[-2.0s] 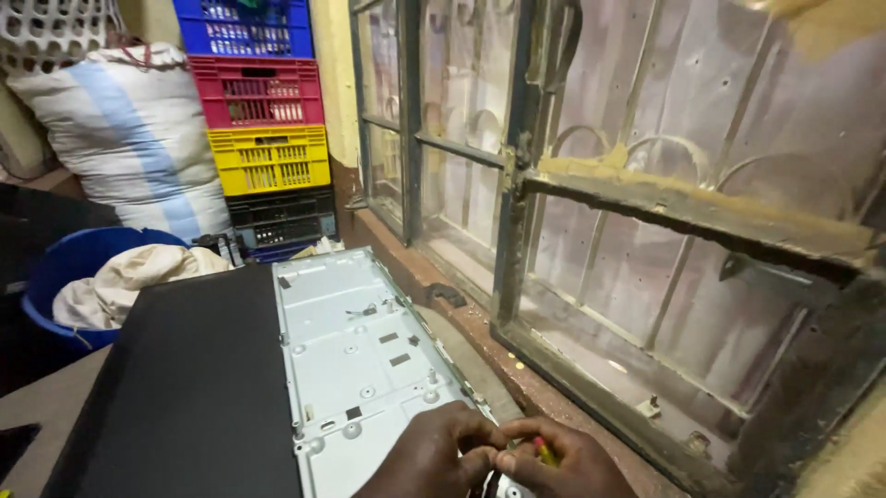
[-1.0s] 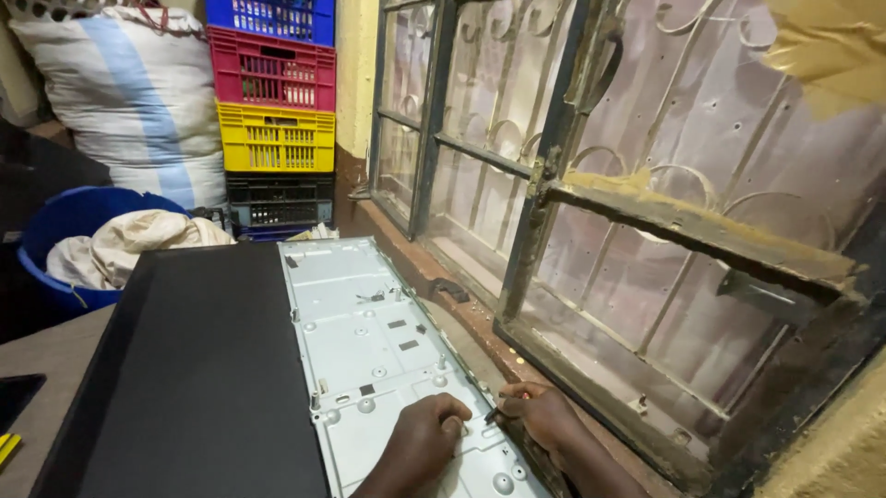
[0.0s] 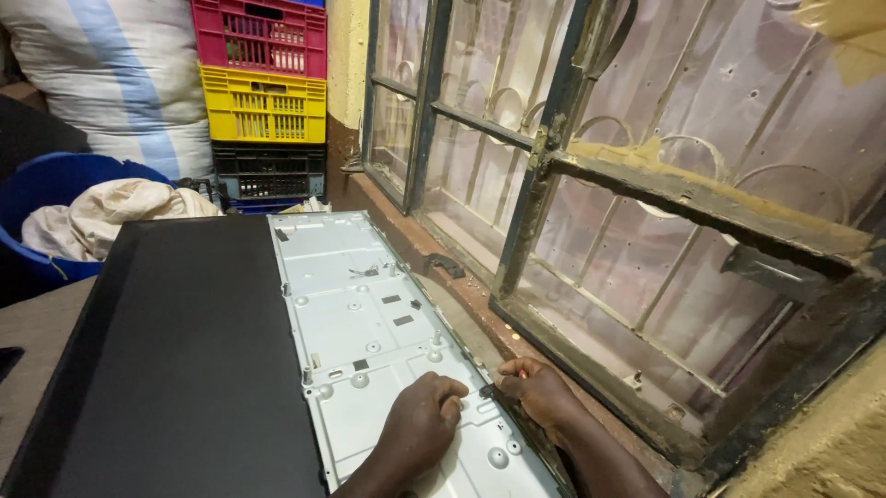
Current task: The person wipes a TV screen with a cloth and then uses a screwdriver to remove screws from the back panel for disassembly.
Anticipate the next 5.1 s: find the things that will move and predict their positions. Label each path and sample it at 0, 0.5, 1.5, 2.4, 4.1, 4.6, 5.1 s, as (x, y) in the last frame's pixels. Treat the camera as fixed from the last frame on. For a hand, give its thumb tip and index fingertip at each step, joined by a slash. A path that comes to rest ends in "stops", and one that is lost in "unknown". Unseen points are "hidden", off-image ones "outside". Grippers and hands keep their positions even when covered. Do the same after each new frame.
red and yellow screwdriver: (522, 373) (514, 374) (536, 356) (503, 349) hidden hidden (480, 294)
small black plastic bracket: (489, 391) (486, 392) (495, 384) (499, 390) hidden hidden (502, 407)
left hand: (450, 407)/(463, 400) (459, 411)/(472, 403) (473, 396)/(478, 407) (476, 404)/(482, 411) unknown
right hand: (502, 384)/(498, 376) (498, 387)/(491, 386) (517, 363)/(524, 353) (500, 374)/(499, 373) (472, 269)/(476, 272) (465, 276)/(470, 278) (465, 314)/(477, 317)

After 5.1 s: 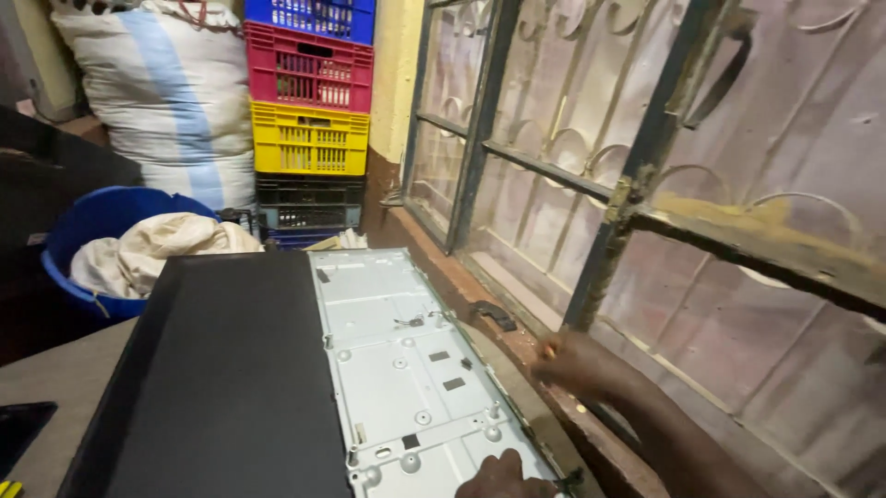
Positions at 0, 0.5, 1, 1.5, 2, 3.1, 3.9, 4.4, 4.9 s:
red and yellow screwdriver: (550, 351) (588, 446) (584, 462) hidden hidden (575, 433) stops
left hand: (550, 485)/(525, 482) (546, 475)/(522, 470) (544, 478)/(530, 474) (548, 469)/(528, 474) (540, 491)/(550, 481) (541, 487)/(547, 482) (545, 484)/(545, 487) (540, 489)/(551, 482) (552, 471)/(538, 481)
right hand: (532, 373)/(546, 378) (579, 468)/(569, 473) (578, 477)/(571, 475) (575, 479)/(569, 481) (582, 481)/(568, 480) (572, 420)/(562, 431) (565, 421)/(563, 433) (561, 424)/(563, 440) (570, 439)/(559, 397)

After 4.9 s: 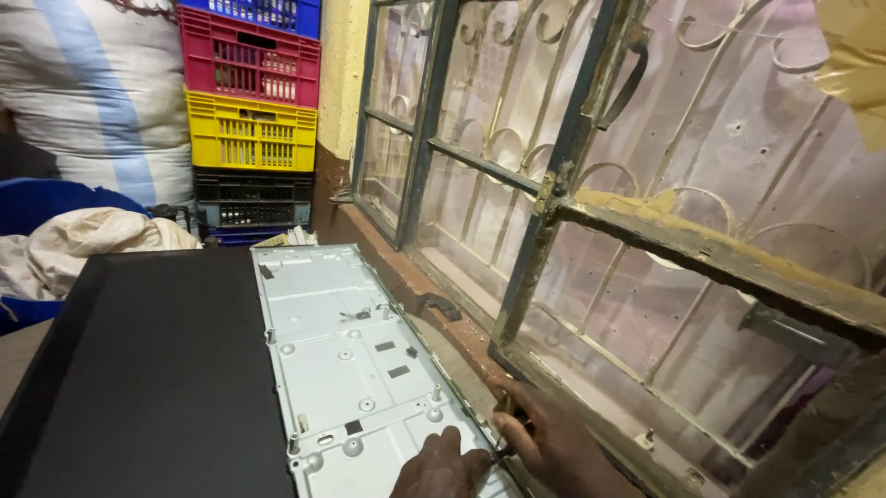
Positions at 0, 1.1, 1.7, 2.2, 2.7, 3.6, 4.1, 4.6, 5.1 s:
red and yellow screwdriver: (505, 412) (498, 413) (498, 413) (502, 423) (496, 427) (497, 424) (504, 423) (498, 427) (496, 428)
left hand: (487, 454)/(476, 466) (482, 468)/(478, 473) (484, 464)/(481, 473) (487, 469)/(481, 475) (489, 465)/(482, 474) (479, 468)/(481, 475) (482, 474)/(479, 476) (483, 473)/(478, 477) (481, 465)/(468, 473)
right hand: (501, 421)/(493, 384) (503, 416)/(481, 383) (481, 411)/(489, 415) (488, 409)/(497, 415) (489, 427)/(482, 397) (490, 428)/(510, 424) (511, 421)/(523, 425) (493, 429)/(514, 423) (483, 424)/(505, 407)

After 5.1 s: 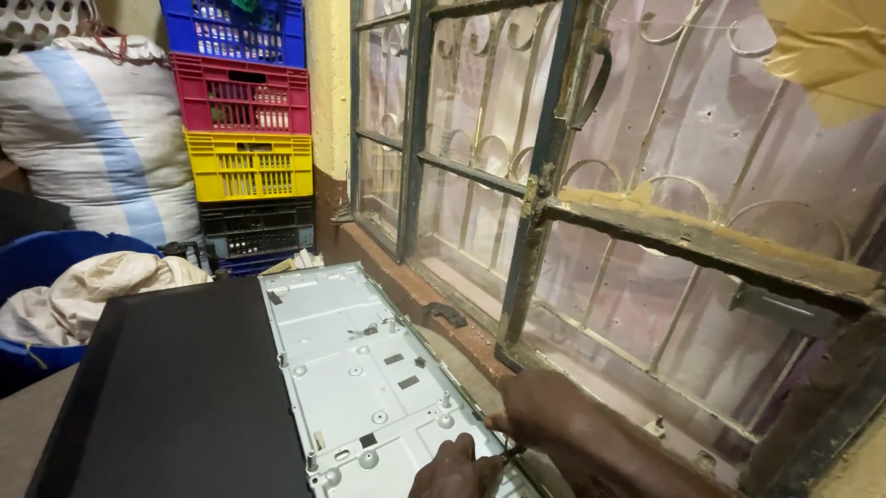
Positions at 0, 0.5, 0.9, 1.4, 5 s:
left hand: (494, 465)/(483, 474) (490, 457)/(479, 484) (486, 464)/(483, 470) (454, 467)/(470, 450) unknown
right hand: (492, 425)/(512, 406) (496, 430)/(524, 421) (491, 427)/(512, 422) (502, 426)/(516, 420) unknown

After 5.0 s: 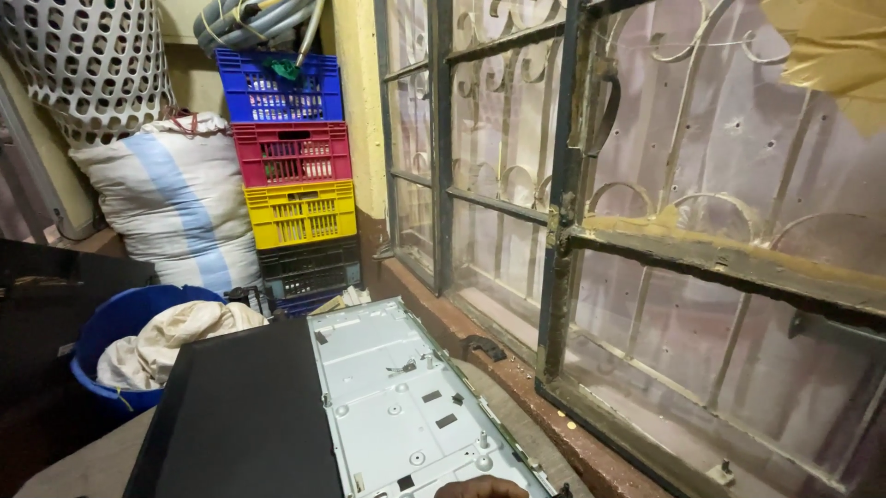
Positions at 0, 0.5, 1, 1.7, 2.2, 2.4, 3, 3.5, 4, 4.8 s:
red and yellow screwdriver: hidden hidden outside (485, 342) (462, 348) (461, 351) (458, 347) (448, 352) hidden hidden
small black plastic bracket: hidden hidden (523, 490) (463, 354) (447, 362) stops

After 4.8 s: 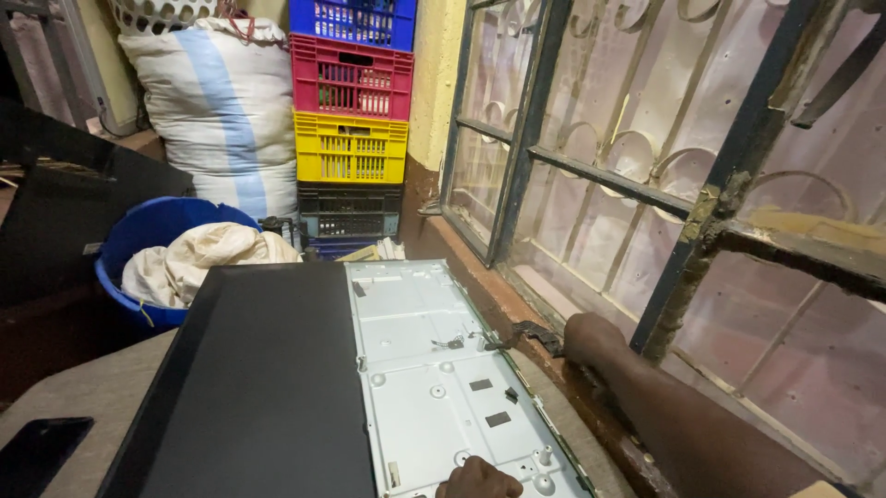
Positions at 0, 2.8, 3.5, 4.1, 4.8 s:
left hand: (506, 482)/outside (477, 452)/(507, 440) (477, 352)/(476, 346) (478, 352)/(485, 344) (483, 355)/(490, 346)
right hand: (572, 351)/(579, 354) (497, 354)/(490, 349) stops

